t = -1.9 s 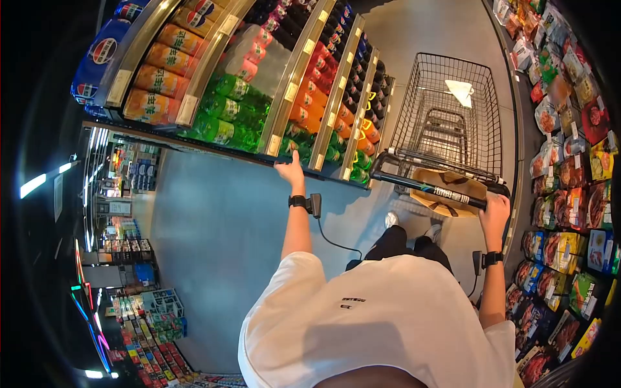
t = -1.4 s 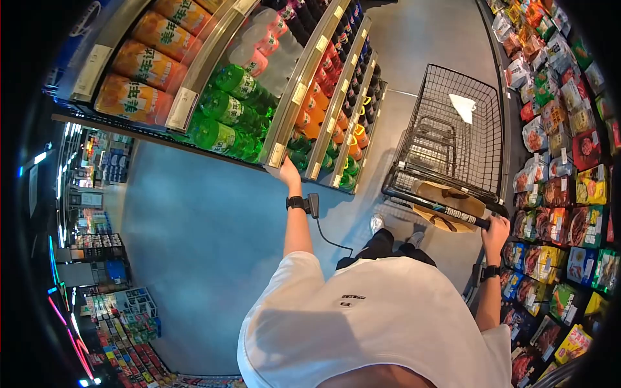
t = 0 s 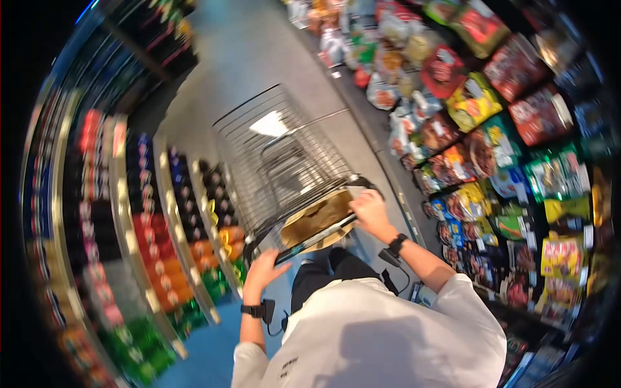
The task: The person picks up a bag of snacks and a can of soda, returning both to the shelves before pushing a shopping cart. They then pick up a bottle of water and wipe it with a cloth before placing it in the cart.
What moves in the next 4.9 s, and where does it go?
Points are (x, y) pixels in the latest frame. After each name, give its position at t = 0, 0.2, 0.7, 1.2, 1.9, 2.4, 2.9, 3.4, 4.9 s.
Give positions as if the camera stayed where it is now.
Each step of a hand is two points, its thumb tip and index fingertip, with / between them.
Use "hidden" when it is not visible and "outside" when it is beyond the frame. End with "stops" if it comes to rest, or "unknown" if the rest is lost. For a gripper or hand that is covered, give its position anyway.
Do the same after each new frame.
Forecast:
black wire shopping cart: (286, 170) (289, 151) (260, 108) (240, 70) (232, 39) (217, 26) (202, 21) (200, 14) (139, 50)
left hand: (288, 266)/(280, 255) (280, 242)/(272, 240) (269, 198)/(261, 198) (258, 136)/(255, 140) (236, 76)/(231, 81) (224, 58)/(222, 61) (212, 46)/(211, 48) (207, 33)/(203, 38) (150, 56)/(150, 60)
right hand: (357, 216)/(356, 210) (350, 191)/(348, 180) (334, 151)/(336, 144) (319, 98)/(323, 94) (321, 42)/(318, 34) (253, 14)/(250, 7) (255, 20)/(256, 19) (243, 11)/(245, 10) (169, 32)/(169, 31)

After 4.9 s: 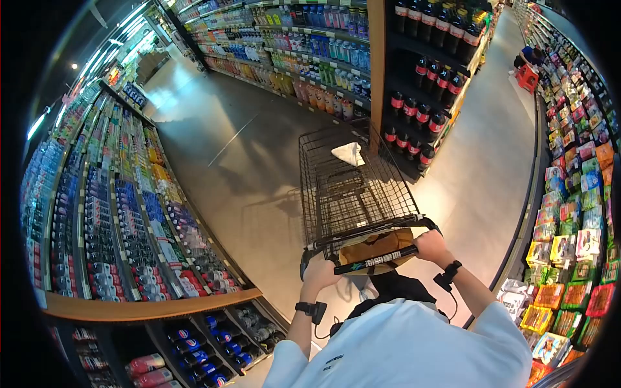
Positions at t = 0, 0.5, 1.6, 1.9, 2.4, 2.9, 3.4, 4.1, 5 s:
black wire shopping cart: (354, 194) (311, 159) (256, 118) (249, 116) (251, 103) (241, 107) (227, 92) stops
white cloth: (348, 153) (348, 153) (348, 153) (348, 153) (348, 153) (348, 153) (348, 153) (248, 86) (207, 72)
water bottle with blue cap: hidden hidden (360, 51) (360, 47) (364, 53) (329, 47) (231, 56) (212, 84) (202, 55)
left hand: (340, 272)/(332, 272) (302, 209)/(296, 208) (259, 111)/(256, 105) (256, 115)/(247, 110) (272, 91)/(268, 91) (248, 106)/(244, 105) (239, 78)/(230, 72) (220, 85)/(213, 88) (214, 61)/(202, 61)
right hand: (417, 251)/(420, 247) (363, 173)/(359, 155) (347, 69)/(356, 66) (359, 57)/(376, 52) (364, 60)/(374, 58) (335, 56)/(342, 50) (240, 66)/(239, 64) (249, 86)/(252, 85) (219, 64)/(216, 67)

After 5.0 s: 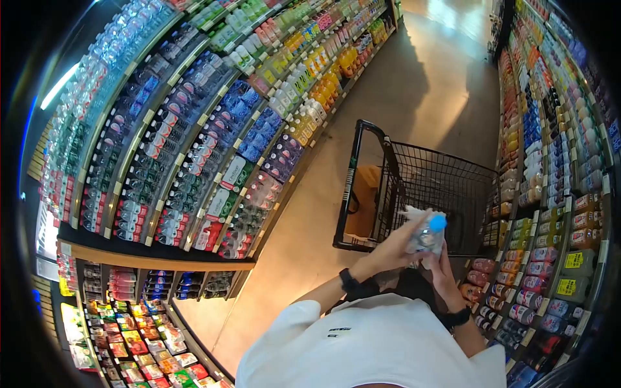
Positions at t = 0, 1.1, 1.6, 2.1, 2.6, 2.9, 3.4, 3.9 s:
white cloth: (415, 217) (448, 281) (410, 296) (441, 322) (414, 342) (435, 336) (468, 323) (474, 326)
water bottle with blue cap: (428, 236) (437, 350) (437, 368) (445, 377) (467, 361) (474, 370) (463, 377) (467, 370)
left hand: (427, 256)/(428, 211) (434, 341)/(450, 326) (435, 359)/(450, 343) (440, 369)/(453, 348) (444, 355)/(475, 321) (431, 368)/(475, 340) (427, 360)/(472, 348) (436, 353)/(475, 330)
right hand: (430, 256)/(433, 235) (442, 341)/(436, 318) (451, 340)/(431, 326) (440, 380)/(459, 345) (428, 362)/(459, 342) (445, 369)/(474, 345) (449, 363)/(466, 347) (452, 360)/(475, 346)

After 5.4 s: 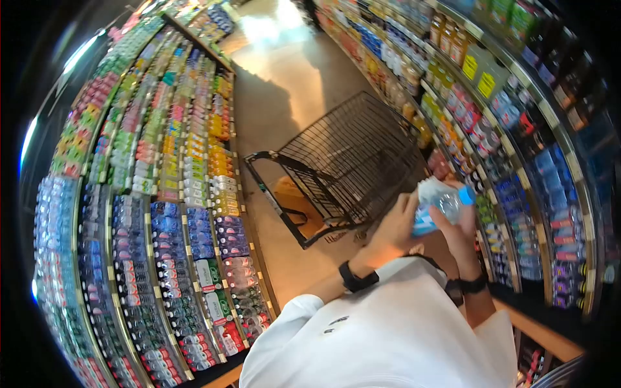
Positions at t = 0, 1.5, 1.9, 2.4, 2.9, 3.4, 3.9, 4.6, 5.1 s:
white cloth: (430, 190) (428, 190) (438, 180) (413, 206) (427, 218) (348, 231) (357, 231) (330, 202) (332, 160)
water bottle with blue cap: (441, 210) (420, 194) (438, 201) (432, 195) (394, 227) (404, 244) (348, 222) (359, 201) (349, 175)
left hand: (428, 236)/(423, 193) (416, 233)/(396, 171) (415, 237)/(393, 175) (416, 221)/(390, 166) (402, 208)/(409, 206) (393, 243)/(384, 230) (319, 227)/(318, 223) (331, 214)/(323, 186) (338, 171)/(321, 141)
right hand: (430, 211)/(445, 183) (433, 201)/(432, 186) (448, 199)/(456, 182) (421, 216)/(431, 195) (405, 230)/(414, 214) (392, 238)/(389, 223) (351, 226)/(346, 220) (319, 213)/(322, 190) (332, 168)/(326, 154)

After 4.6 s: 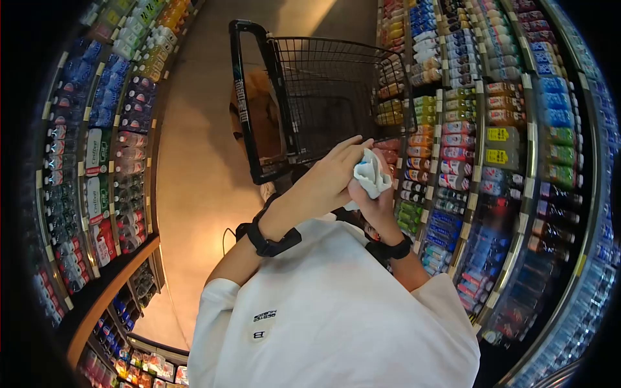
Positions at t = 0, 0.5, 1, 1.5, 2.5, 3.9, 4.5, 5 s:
white cloth: (372, 177) (383, 120) (332, 119) (338, 135) (390, 305) (342, 358) (365, 365) (395, 338)
water bottle with blue cap: (363, 173) (360, 133) (335, 133) (315, 133) stops
water bottle with blue cap: hidden hidden hidden hidden hidden (420, 305) (406, 328) (396, 363)
left hand: (358, 187)/(374, 152) (385, 139)/(388, 91) (276, 109)/(270, 101) (269, 155)/(268, 147) (401, 294)/(393, 291) (415, 311)/(426, 302) (404, 330)/(414, 324) (391, 367)/(401, 361)
right hand: (349, 181)/(363, 151) (375, 126)/(380, 108) (342, 128)/(336, 109) (340, 143)/(343, 129) (393, 308)/(402, 293) (344, 361)/(341, 356) (365, 366)/(365, 362) (392, 348)/(392, 331)

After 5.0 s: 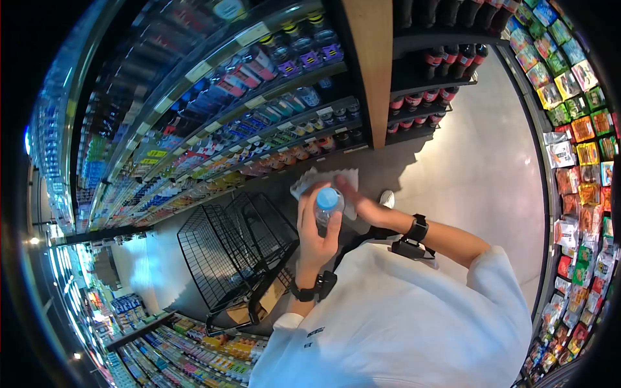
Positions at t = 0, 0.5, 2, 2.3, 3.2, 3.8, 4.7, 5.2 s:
white cloth: (325, 182) (296, 283) (278, 306) (269, 242) (261, 192) (219, 204) (218, 270) (209, 243)
water bottle with blue cap: (327, 207) (275, 307) (286, 324) (284, 265) (289, 215) (241, 214) (196, 303) (184, 275)
left hand: (340, 213)/(326, 190) (277, 299)/(271, 291) (290, 347)/(293, 325) (298, 283)/(277, 268) (311, 266)/(304, 235) (266, 254)/(259, 233) (194, 294)/(190, 296) (187, 270)/(181, 267)
right hand: (340, 183)/(324, 182) (288, 289)/(282, 280) (285, 325)/(274, 299) (269, 263)/(269, 236) (286, 212)/(268, 219) (238, 234)/(233, 213) (217, 280)/(224, 278) (200, 249)/(221, 249)

